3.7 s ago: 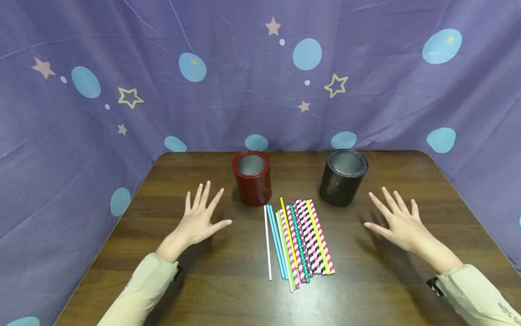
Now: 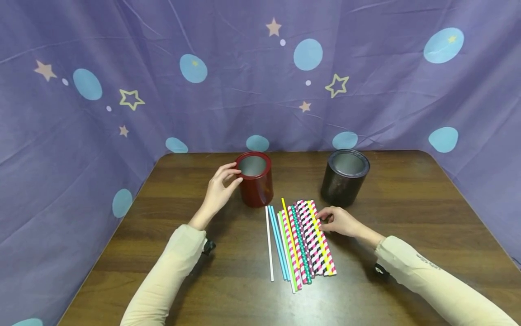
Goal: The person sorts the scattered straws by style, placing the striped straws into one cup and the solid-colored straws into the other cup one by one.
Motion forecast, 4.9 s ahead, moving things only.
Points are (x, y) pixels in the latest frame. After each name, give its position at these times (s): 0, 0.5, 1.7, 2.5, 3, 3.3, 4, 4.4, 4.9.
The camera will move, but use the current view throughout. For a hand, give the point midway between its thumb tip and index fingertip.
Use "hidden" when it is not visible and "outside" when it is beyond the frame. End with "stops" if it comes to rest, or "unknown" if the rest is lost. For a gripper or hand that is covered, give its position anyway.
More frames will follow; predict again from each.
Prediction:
red and white striped straw: (324, 236) (328, 233) (324, 209) (305, 185) (295, 173) (289, 166) (283, 149) (282, 142) (273, 148)
right hand: (312, 223) (313, 222) (311, 195) (295, 169) (288, 158) (284, 151) (280, 141) (281, 136) (270, 143)

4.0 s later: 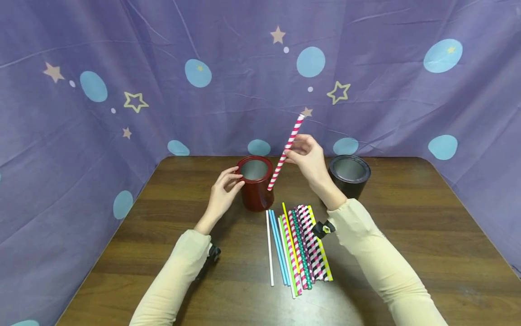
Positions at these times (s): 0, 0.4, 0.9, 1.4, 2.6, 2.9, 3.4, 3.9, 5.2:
red and white striped straw: (286, 153) (283, 147) (276, 152) (264, 174) stops
right hand: (282, 145) (283, 140) (272, 147) (271, 154) (285, 184) (290, 192) (296, 203) (304, 214) (309, 224)

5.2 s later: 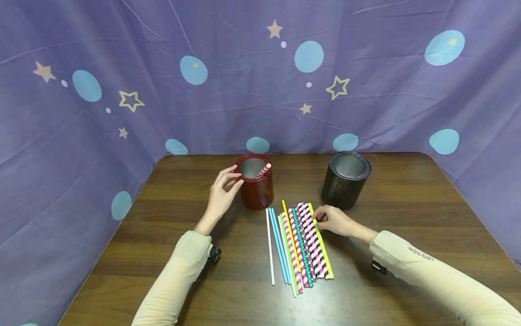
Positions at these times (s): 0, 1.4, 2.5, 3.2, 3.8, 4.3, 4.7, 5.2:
yellow patterned wide straw: (321, 239) (331, 236) (321, 210) (312, 195) (305, 177) (300, 165) (299, 158) (292, 152)
right hand: (309, 222) (312, 219) (309, 192) (302, 176) (299, 164) (298, 155) (299, 151) (294, 146)

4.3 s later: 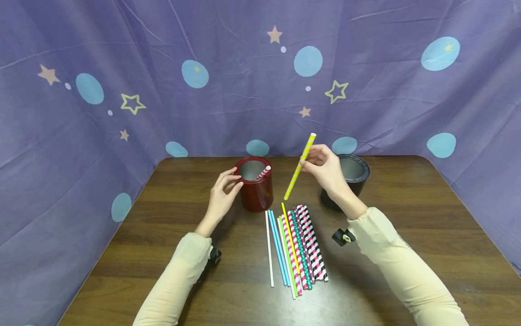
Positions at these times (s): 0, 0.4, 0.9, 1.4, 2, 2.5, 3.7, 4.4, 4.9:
yellow patterned wide straw: (300, 167) (298, 160) (292, 154) (283, 154) (273, 161) (263, 172) stops
right hand: (297, 157) (298, 153) (294, 148) (284, 148) (273, 154) (273, 160) (290, 196) (299, 207) (303, 216)

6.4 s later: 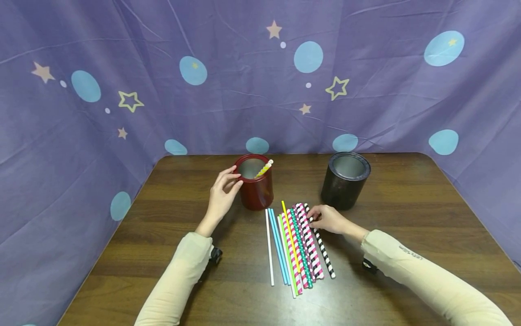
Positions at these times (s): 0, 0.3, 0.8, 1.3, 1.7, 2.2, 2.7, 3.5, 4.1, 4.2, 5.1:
black and white striped straw: (319, 239) (321, 238) (322, 237) (322, 236) (321, 229) (320, 223) (319, 216) (311, 196) (301, 178) (299, 176) (285, 152)
right hand: (303, 221) (303, 221) (303, 221) (303, 219) (303, 211) (304, 203) (305, 193) (301, 173) (296, 158) (295, 157) (285, 140)

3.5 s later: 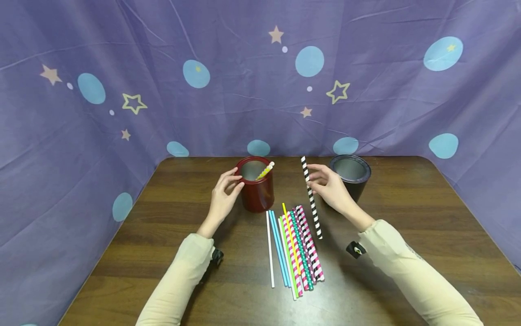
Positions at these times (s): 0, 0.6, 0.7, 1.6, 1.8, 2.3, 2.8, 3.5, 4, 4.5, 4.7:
black and white striped straw: (312, 197) (302, 180) (300, 178) (287, 154) (285, 152) (280, 153) (274, 160) (264, 172) stops
right hand: (301, 175) (297, 160) (296, 159) (286, 142) (286, 141) (282, 146) (275, 153) (271, 164) (276, 177) (282, 189) (284, 194)

